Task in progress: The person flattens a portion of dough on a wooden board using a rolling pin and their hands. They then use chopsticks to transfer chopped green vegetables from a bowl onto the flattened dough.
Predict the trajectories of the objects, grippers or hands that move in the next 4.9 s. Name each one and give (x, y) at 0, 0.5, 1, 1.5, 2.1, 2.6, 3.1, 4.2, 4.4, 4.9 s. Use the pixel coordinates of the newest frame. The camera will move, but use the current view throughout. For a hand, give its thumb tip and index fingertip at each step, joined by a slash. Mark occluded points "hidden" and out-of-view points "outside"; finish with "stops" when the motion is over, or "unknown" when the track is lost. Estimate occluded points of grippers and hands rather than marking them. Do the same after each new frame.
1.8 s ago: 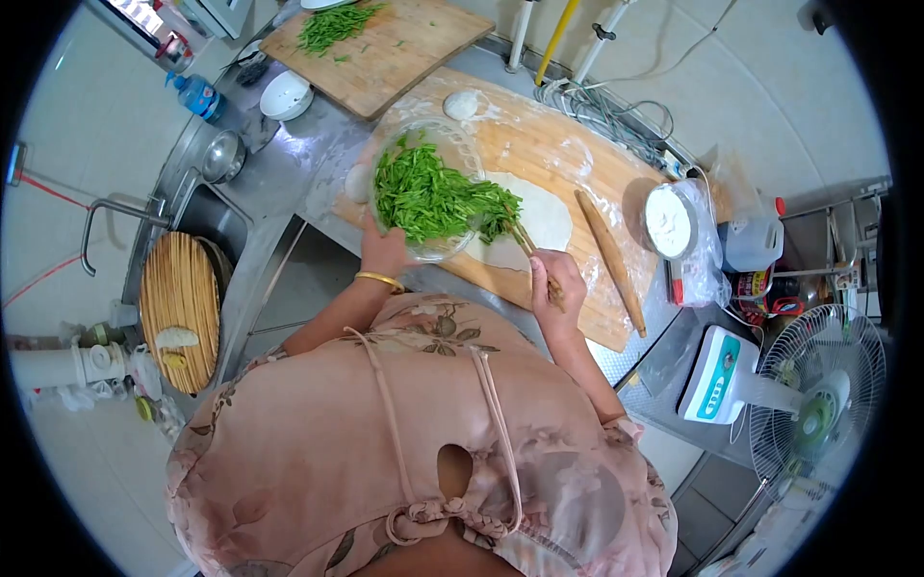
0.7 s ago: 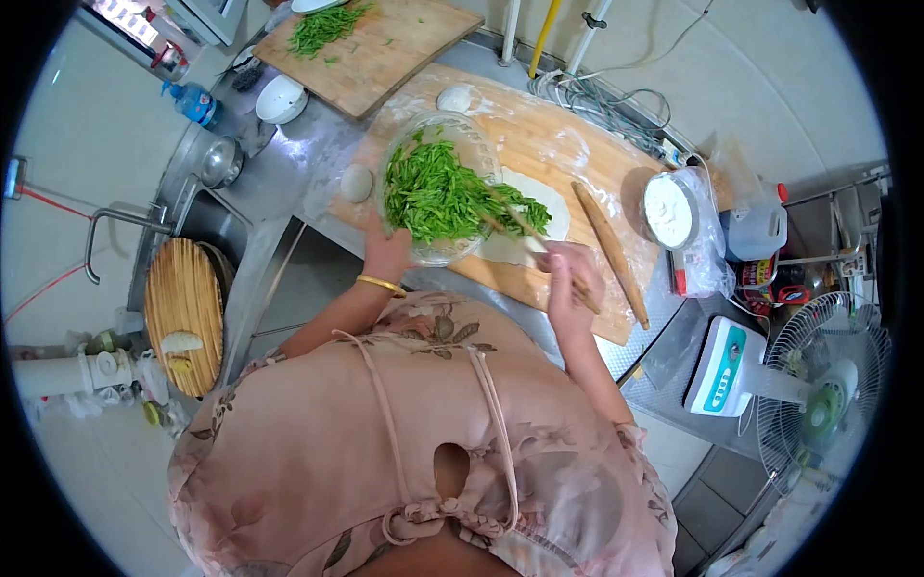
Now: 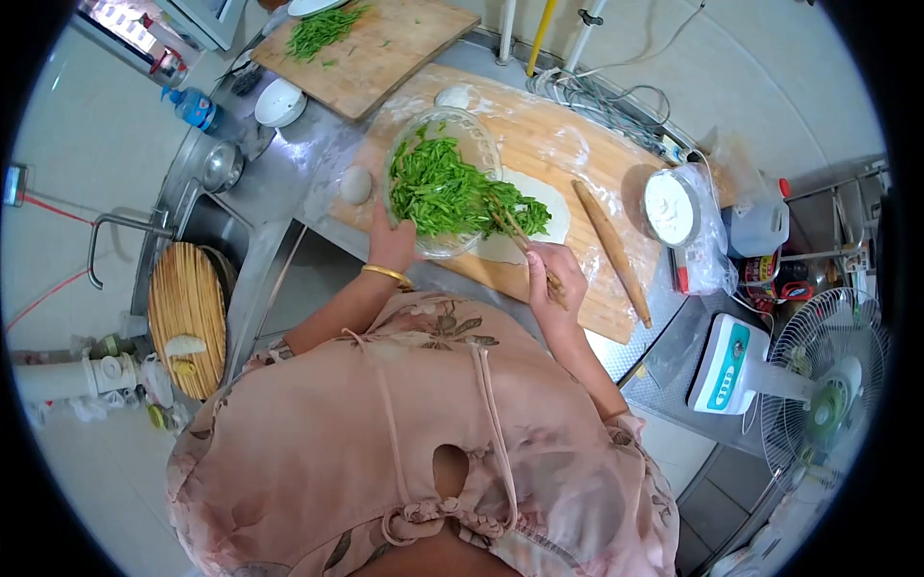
clear glass bowl of chopped greens: (442, 183) (429, 181) (422, 181) (431, 180) (430, 170) (480, 165) (461, 152) (391, 174) (386, 178) (385, 182)
pair of wooden chopsticks: (528, 251) (527, 250) (497, 243) (538, 257) (558, 263) (582, 276) hidden (568, 256) (530, 247) (529, 249)
portion of chopped green vegetables: (514, 212) (514, 212) (512, 210) (517, 212) (518, 216) (535, 221) hidden (512, 213) stops
left hand: (410, 222)/(393, 191) (398, 222)/(375, 189) (394, 226)/(376, 192) (398, 223)/(377, 192) (395, 212)/(379, 180) (433, 202)/(419, 163) (419, 190)/(399, 156) (362, 222)/(367, 201) (358, 226)/(363, 207) (356, 229)/(361, 208)
right hand: (532, 255)/(532, 251) (530, 252)/(531, 249) (493, 250)/(498, 244) (538, 266)/(545, 265) (560, 267)/(565, 268) (584, 280)/(590, 283) unknown

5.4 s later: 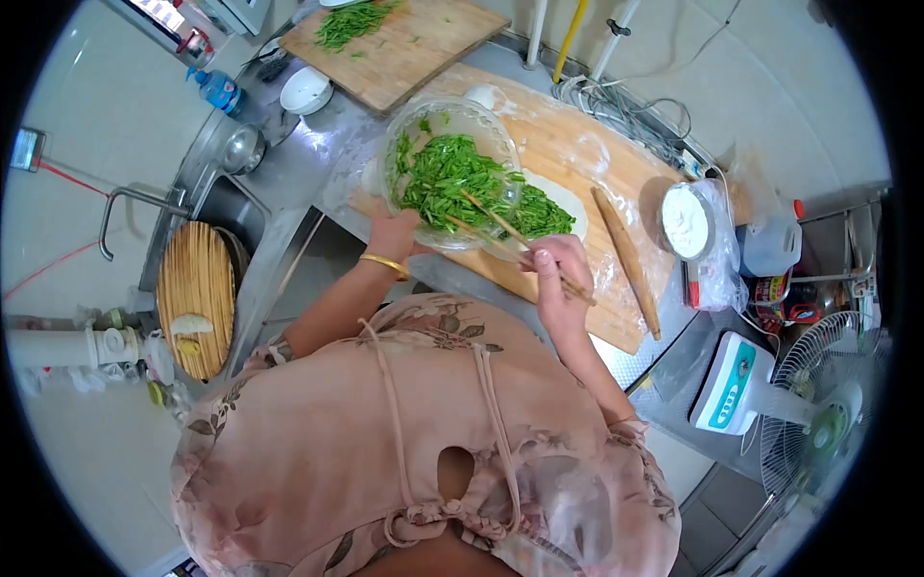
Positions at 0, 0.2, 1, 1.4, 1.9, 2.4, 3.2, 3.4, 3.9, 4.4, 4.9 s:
clear glass bowl of chopped greens: (450, 173) (457, 173) (456, 177) (446, 177) (448, 175) (448, 175) (419, 187) (404, 191) (400, 189) (406, 189) (413, 187)
pair of wooden chopsticks: (527, 248) (516, 248) (535, 245) (551, 252) (549, 244) (523, 238) (547, 244) (546, 235) (537, 232) (535, 230) (592, 259)
left hand: (419, 213)/(407, 184) (427, 211)/(412, 184) (425, 214)/(410, 191) (415, 215)/(401, 189) (417, 213)/(402, 188) (414, 214)/(396, 186) (386, 228)/(386, 212) (378, 235)/(385, 222) (374, 235)/(383, 222) (379, 235)/(387, 223) (381, 232)/(390, 219)
right hand: (534, 255)/(533, 252) (510, 258)/(511, 253) (537, 249)/(539, 248) (555, 255)/(555, 254) (555, 248)/(556, 248) (525, 240)/(527, 238) (549, 241)/(549, 242) (552, 235)/(551, 236) (549, 229)/(542, 232) (547, 228)/(540, 229) (614, 259)/(604, 259)

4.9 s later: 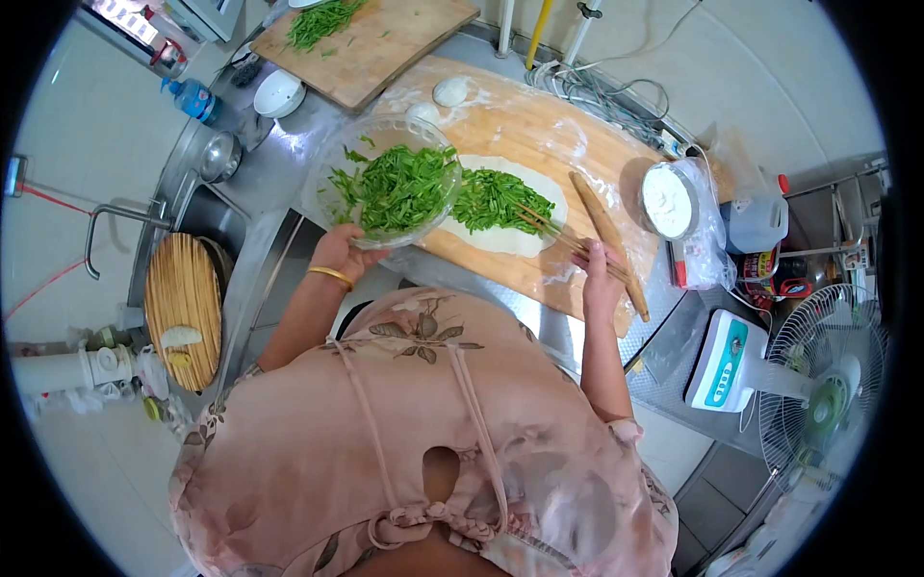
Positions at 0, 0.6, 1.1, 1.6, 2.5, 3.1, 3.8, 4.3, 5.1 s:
clear glass bowl of chopped greens: (384, 182) (388, 180) (392, 187) (397, 189) (285, 177) (268, 158) stops
pair of wooden chopsticks: (573, 244) (579, 242) (543, 224) (552, 192) (320, 203) (274, 177) (274, 177) (266, 178) (394, 179)
left hand: (358, 229)/(366, 215) (360, 226)/(367, 212) (366, 232)/(369, 213) (371, 238)/(370, 213) (290, 222)/(299, 214) (267, 193)/(275, 193) (306, 189)/(325, 197) (262, 198)/(280, 197) (379, 234)/(384, 248)
right hand: (595, 242)/(585, 243) (597, 238)/(589, 242) (560, 219)/(552, 221) (580, 190)/(565, 193) (297, 222)/(286, 208) (424, 249)/(428, 242) (492, 249)/(495, 236) (441, 222)/(444, 212) (390, 229)/(374, 208)

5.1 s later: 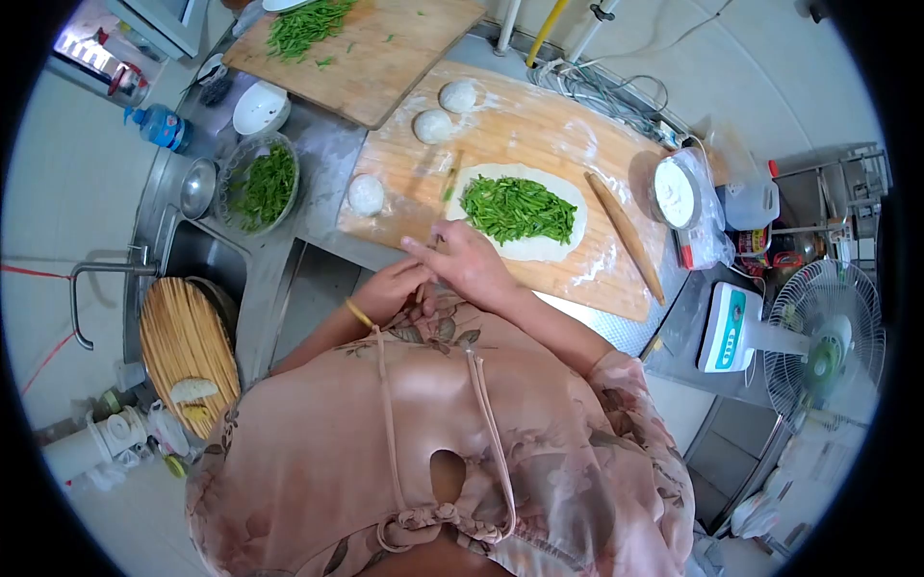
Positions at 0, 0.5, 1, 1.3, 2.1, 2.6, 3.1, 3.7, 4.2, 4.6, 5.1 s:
pair of wooden chopsticks: (445, 209) (589, 248) (605, 245) (607, 241) (564, 229) (542, 231) (545, 235) (546, 253) (585, 257) (595, 262) (600, 260)
left hand: (428, 267)/(434, 280) (462, 252)/(459, 262) (447, 244)/(443, 236) (444, 253)/(442, 239) (441, 253)/(437, 243) (440, 255)/(436, 248) (440, 256)/(436, 246) (441, 256)/(438, 243) (451, 260)/(445, 250) (472, 271)/(469, 258) (464, 273)/(461, 260)
right hand: (440, 262)/(424, 242) (594, 260)/(594, 257) (636, 254)/(629, 250) (643, 258)/(635, 253) (599, 240)/(588, 239) (584, 238)/(571, 238) (586, 245)/(576, 243) (585, 256)/(572, 257) (622, 274)/(613, 270) (630, 282)/(620, 278) (635, 277)/(622, 273)

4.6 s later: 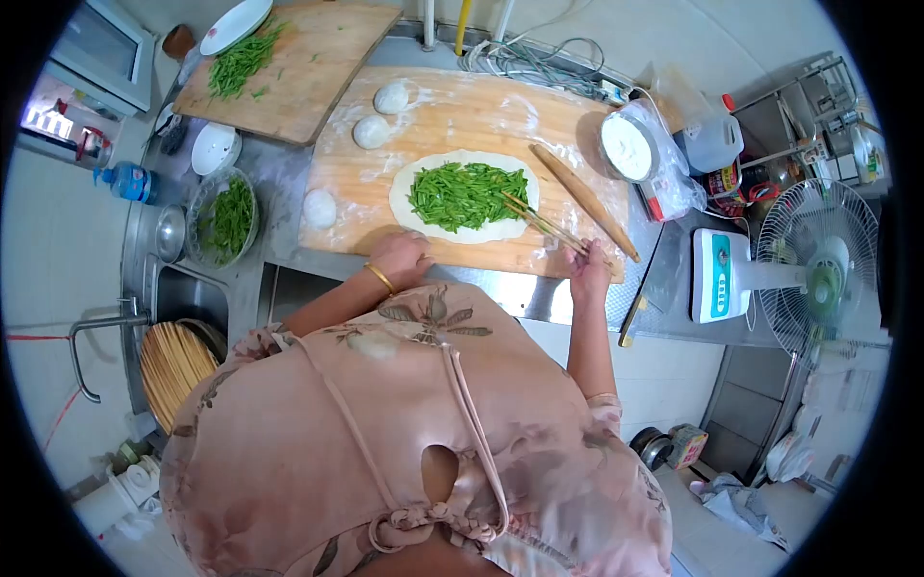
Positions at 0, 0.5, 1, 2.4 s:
pair of wooden chopsticks: (556, 231) (561, 229) (544, 221) (394, 201)
portion of chopped green vegetables: (466, 196) (466, 197) (464, 196) (390, 204)
left hand: (429, 262)/(425, 250) (422, 265)/(419, 253) (420, 260)/(419, 256) (316, 250)/(333, 249)
right hand: (597, 244)/(586, 243) (602, 239)/(588, 237) (584, 226)/(573, 224) (417, 219)/(416, 218)

